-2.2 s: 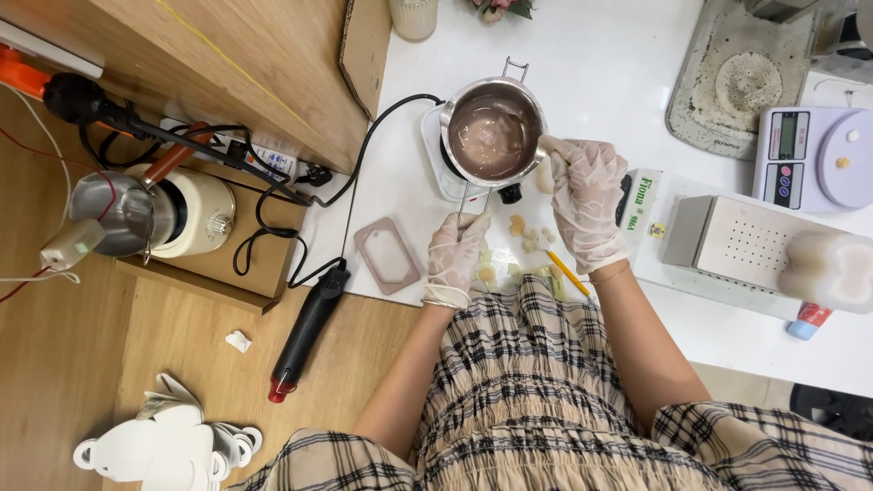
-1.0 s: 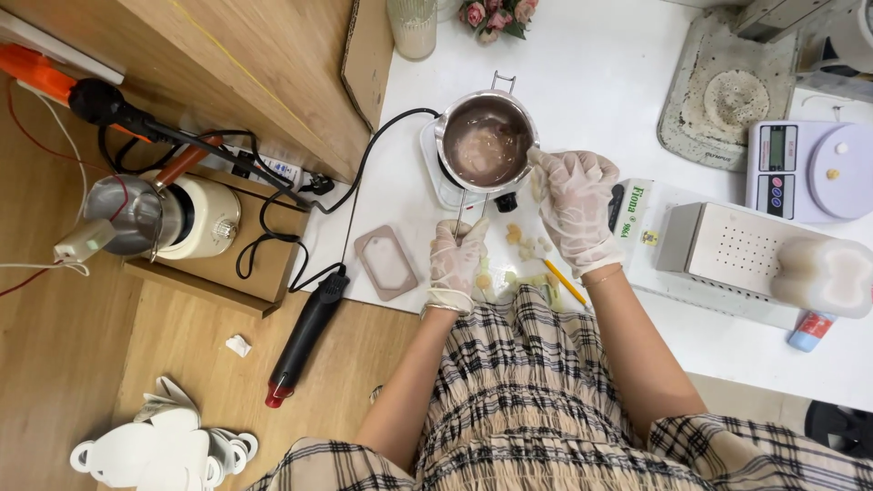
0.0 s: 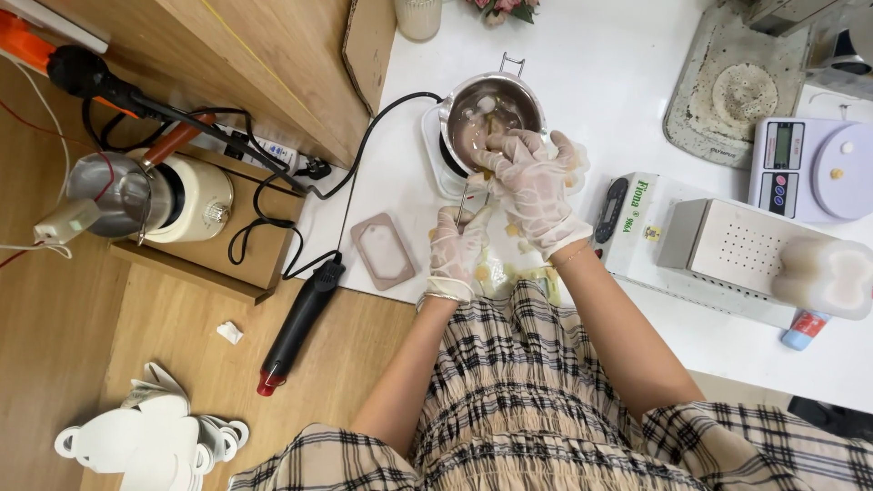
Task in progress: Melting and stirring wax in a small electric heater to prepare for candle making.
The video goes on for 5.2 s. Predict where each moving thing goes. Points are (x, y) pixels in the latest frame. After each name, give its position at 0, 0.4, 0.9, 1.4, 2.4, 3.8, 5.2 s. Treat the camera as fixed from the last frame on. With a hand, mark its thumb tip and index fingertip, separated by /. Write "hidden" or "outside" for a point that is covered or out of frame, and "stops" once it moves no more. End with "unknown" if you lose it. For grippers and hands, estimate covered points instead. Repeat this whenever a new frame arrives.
small gold stirring spoon: (491, 136) (500, 140) (501, 148) (507, 160) (515, 154) (532, 150) (507, 138)
right hand: (475, 183)/(478, 156) (494, 187)/(493, 162) (510, 201)/(507, 173) (535, 193)/(522, 172) (554, 158)/(541, 156) (574, 149)/(556, 152) (524, 164)/(516, 149)

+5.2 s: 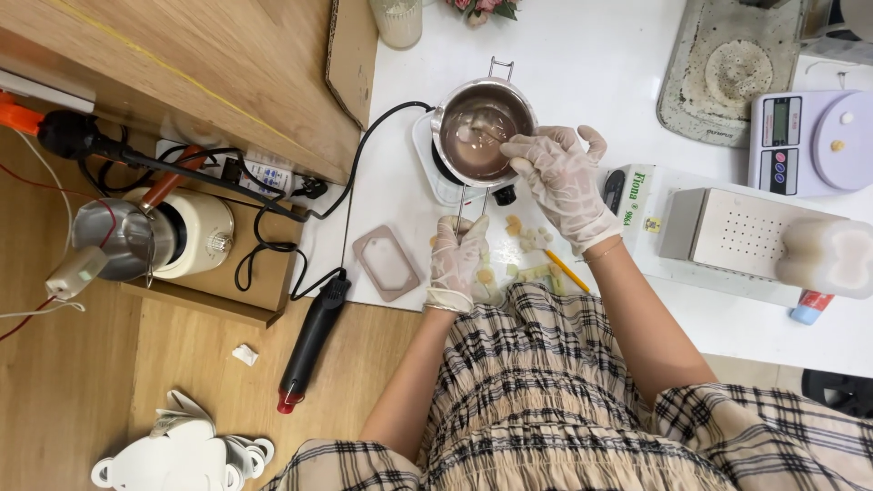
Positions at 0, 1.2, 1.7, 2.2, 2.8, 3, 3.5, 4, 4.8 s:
small gold stirring spoon: (494, 138) (503, 148) (504, 137) (502, 163) (507, 126) (507, 132) (514, 165) (514, 135) (488, 132)
right hand: (514, 162)/(504, 148) (530, 162)/(523, 158) (533, 156)/(525, 149) (540, 160)/(526, 160) (529, 147)/(519, 135) (531, 151)/(522, 140) (547, 164)/(539, 166) (534, 148)/(528, 140) (515, 150)/(505, 141)

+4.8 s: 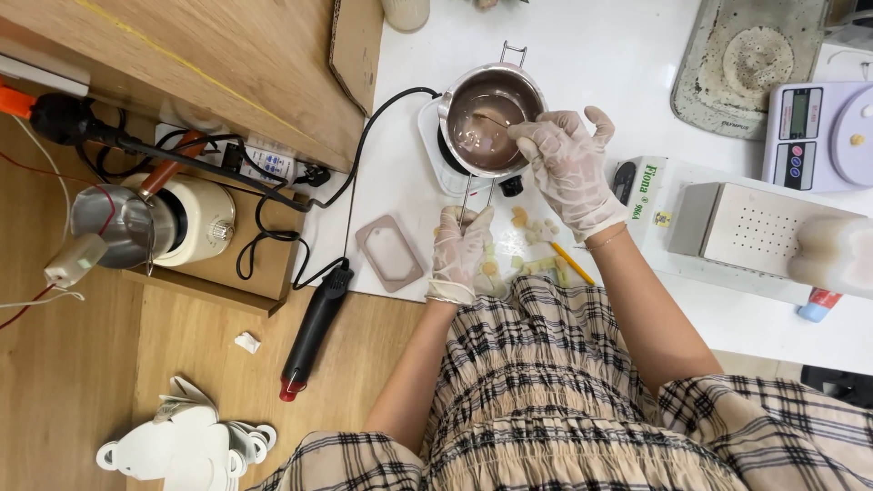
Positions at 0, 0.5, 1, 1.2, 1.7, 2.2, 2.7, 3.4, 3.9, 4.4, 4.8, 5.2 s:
small gold stirring spoon: (494, 121) (508, 139) (521, 132) (526, 136) (518, 129) (508, 139) (504, 143) (496, 148) (500, 136) (501, 136) (511, 146) (510, 145)
right hand: (521, 140)/(511, 131) (540, 133)/(531, 137) (553, 131)/(548, 136) (551, 134)/(550, 133) (542, 140)/(540, 134) (535, 158)/(528, 148) (524, 164)/(521, 149) (520, 159)/(515, 150) (536, 129)/(528, 130) (539, 134)/(528, 134) (547, 137)/(536, 136) (549, 145)/(537, 142)

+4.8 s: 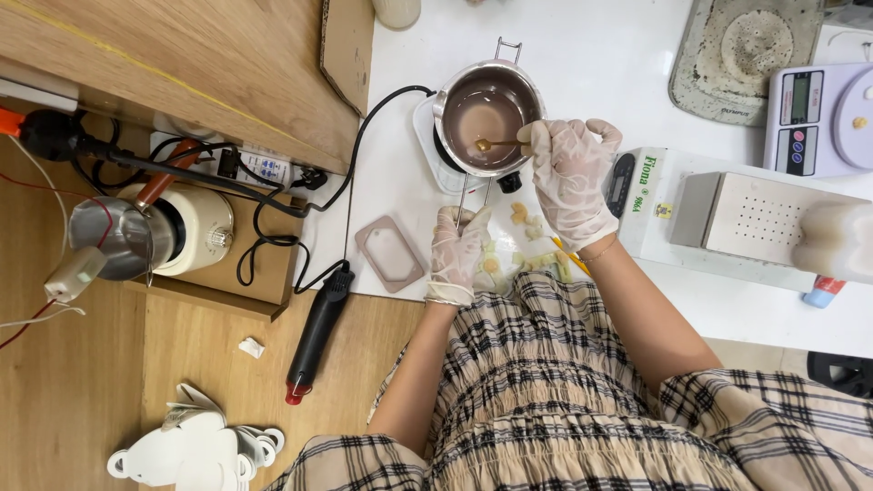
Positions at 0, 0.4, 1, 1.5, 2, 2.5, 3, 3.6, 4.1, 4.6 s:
small gold stirring spoon: (502, 143) (501, 143) (494, 139) (526, 136) (507, 146) (492, 153) (491, 135) (480, 147) (479, 129) (478, 149)
left hand: (486, 215)/(472, 219) (487, 215)/(472, 220) (488, 215)/(471, 221) (463, 209)/(472, 222) (451, 211)/(472, 223) (487, 206)/(482, 212) (469, 203)/(483, 215) (472, 205)/(477, 214) (467, 211)/(470, 212) (466, 209)/(470, 217)
right hand: (538, 134)/(527, 133) (541, 141)/(528, 139) (531, 139)/(522, 138) (555, 111)/(546, 130) (534, 146)/(530, 142) (524, 161)/(516, 156) (513, 165)/(508, 150) (516, 192)/(495, 160) (509, 167)/(485, 139) (508, 164)/(490, 154)

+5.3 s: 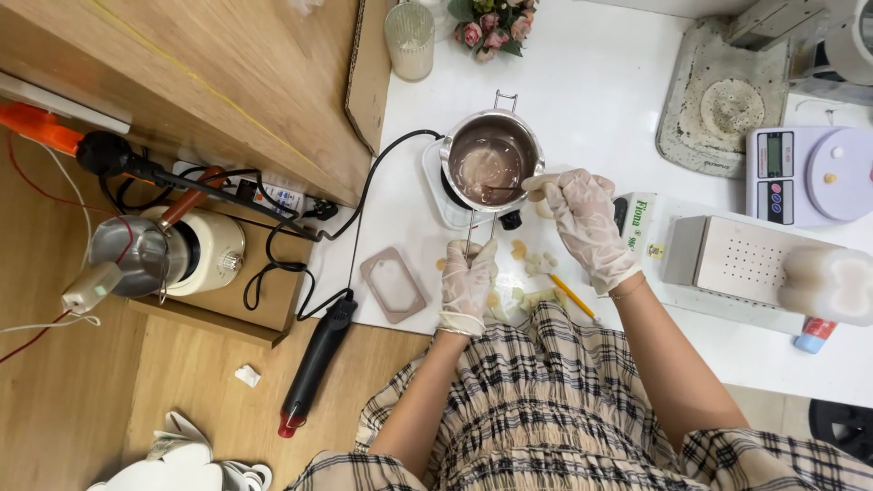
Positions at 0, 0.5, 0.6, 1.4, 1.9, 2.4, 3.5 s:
left hand: (480, 243)/(475, 249) (489, 247)/(479, 248) (479, 245)/(478, 250) (484, 248)/(478, 249) (497, 243)/(482, 248) (480, 271)/(440, 252) (812, 451)/(820, 437)
right hand: (543, 183)/(529, 183) (535, 186)/(523, 186) (535, 180)/(525, 179) (545, 198)/(539, 177) (602, 252)/(596, 236) (608, 265)/(579, 258) outside

